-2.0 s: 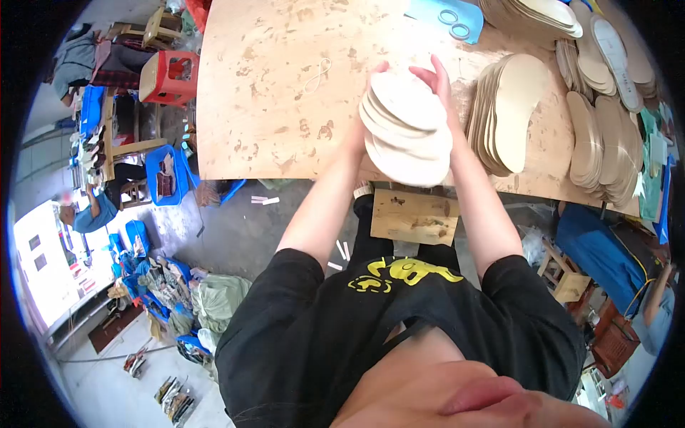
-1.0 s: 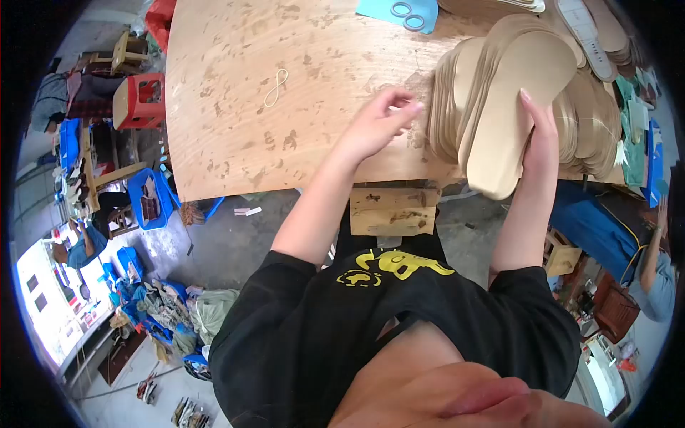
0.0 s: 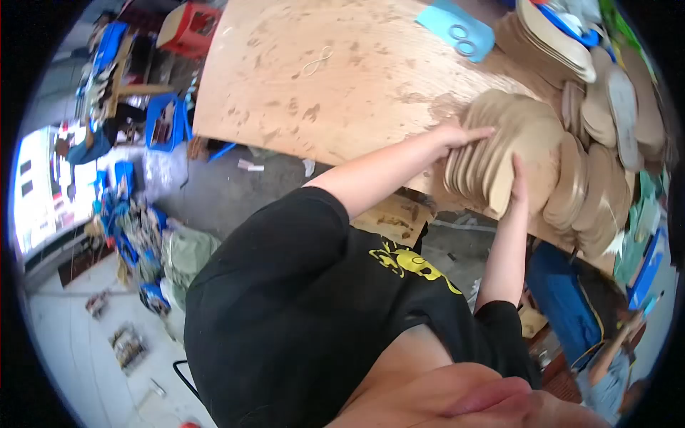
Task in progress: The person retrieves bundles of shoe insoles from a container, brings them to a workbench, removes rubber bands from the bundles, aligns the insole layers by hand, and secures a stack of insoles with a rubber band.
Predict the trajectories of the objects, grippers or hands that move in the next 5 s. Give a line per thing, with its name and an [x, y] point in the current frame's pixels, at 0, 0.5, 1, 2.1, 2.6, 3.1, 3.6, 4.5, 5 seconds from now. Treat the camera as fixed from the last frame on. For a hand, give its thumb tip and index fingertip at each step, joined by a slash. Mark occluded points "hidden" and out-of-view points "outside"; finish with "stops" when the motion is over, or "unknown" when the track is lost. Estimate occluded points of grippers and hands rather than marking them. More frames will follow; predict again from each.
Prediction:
stack of tan insoles: [495, 150] [511, 164] [520, 156] [512, 154] [498, 155] [502, 158] [530, 163] stops
stack of tan insoles: [544, 45] [544, 45] [544, 45] [544, 45] [544, 45] [544, 45] [549, 50] [544, 52] [552, 63]
left hand: [488, 130]/[471, 126] [499, 163]/[478, 138] [492, 142]/[484, 150] [503, 93]/[498, 106] [494, 105]/[485, 111] [475, 100]/[445, 89] [544, 84]/[532, 79] [533, 46]/[533, 47] [517, 32]/[522, 26]
right hand: [513, 153]/[496, 149] [538, 181]/[544, 174] [480, 166]/[536, 156] [497, 171]/[544, 166] [505, 177]/[530, 172] [555, 165]/[576, 161] [560, 51]/[564, 36] [562, 68]/[569, 40] [559, 64]/[568, 38]

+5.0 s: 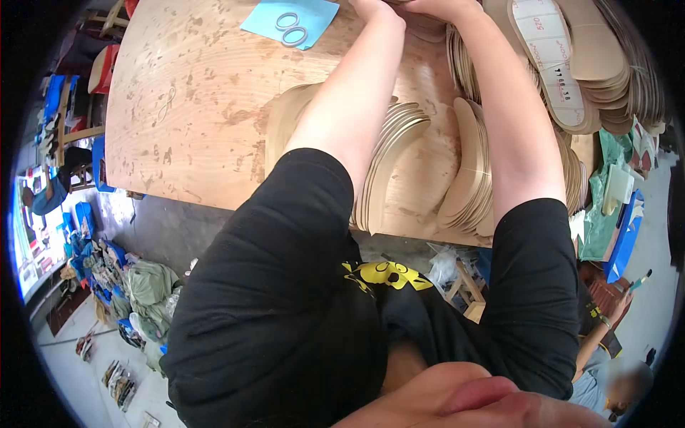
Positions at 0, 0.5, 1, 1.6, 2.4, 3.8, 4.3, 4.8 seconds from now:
stack of tan insoles: [385, 155] [385, 155] [385, 155] [385, 155] [385, 155] [329, 156] [301, 151] [302, 178]
stack of tan insoles: [412, 11] [416, 19] [406, 15] [139, 112] [223, 153] [255, 161] hidden hidden
left hand: outside outside outside [99, 54]/[140, 9] [194, 159]/[193, 153] [242, 175]/[224, 153] [207, 170]/[219, 156] [161, 117]/[159, 111]
right hand: [407, 6]/outside [406, 8]/outside [416, 12]/outside [245, 100]/outside [216, 173]/[257, 139] [339, 180]/[380, 162] [261, 193]/[320, 170] [198, 253]/[198, 233]

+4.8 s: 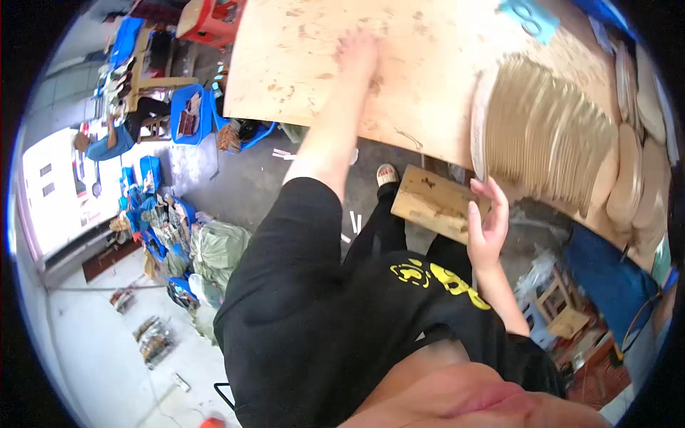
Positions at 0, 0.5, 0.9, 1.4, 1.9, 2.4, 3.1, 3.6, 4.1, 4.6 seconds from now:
white rubber band: hidden [477, 201] [464, 172] [481, 166] [497, 156] [521, 154] [524, 152] [517, 134] [523, 132] [518, 128]
left hand: [373, 39]/[366, 32] [499, 203]/[498, 200] [462, 144]/[458, 153] [466, 125]/[460, 131] [475, 104]/[471, 107] [503, 113]/[481, 92] [507, 114]/[491, 100] [493, 99]/[480, 91] [510, 102]/[498, 92] [497, 88]/[484, 93]
right hand: [473, 205]/[488, 179] [497, 218]/[488, 213] [506, 215]/[506, 211] [531, 207]/[531, 215] [556, 215]/[552, 222] [585, 215]/[589, 223] [593, 201]/[593, 205] [594, 179]/[586, 179] [594, 180]/[589, 182] [593, 164]/[583, 172]

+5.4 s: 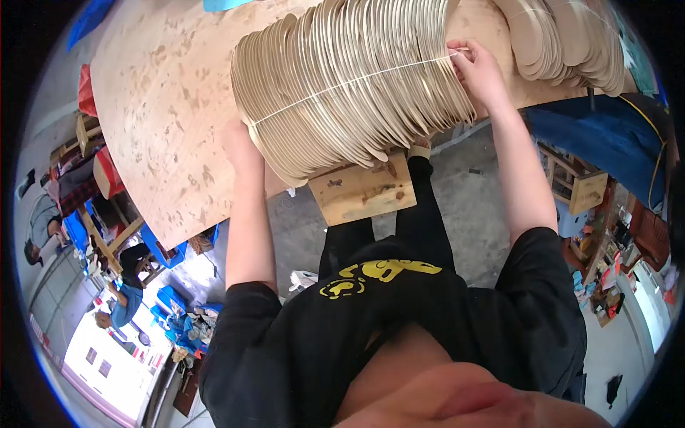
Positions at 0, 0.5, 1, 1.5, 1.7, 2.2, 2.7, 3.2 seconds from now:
stack of tan insoles: [362, 81] [362, 81] [356, 81] [357, 75] [356, 73] [403, 40] [401, 0] [371, 6]
white rubber band: [351, 80] [348, 84] [344, 77] [337, 74] [335, 73] [396, 37] outside outside
left hand: [259, 118]/[258, 116] [265, 131]/[261, 127] [255, 114]/[263, 108] [236, 96]/[260, 90] [246, 78]/[255, 72] [308, 41]/[286, 32] [308, 11]/[293, 7] [277, 27]/[263, 25]
right hand: [452, 51]/[445, 49] [450, 39]/[451, 38] [444, 43]/[444, 38] [429, 49]/[432, 41] [423, 54]/[432, 40] [475, 38]/[467, 28] outside outside

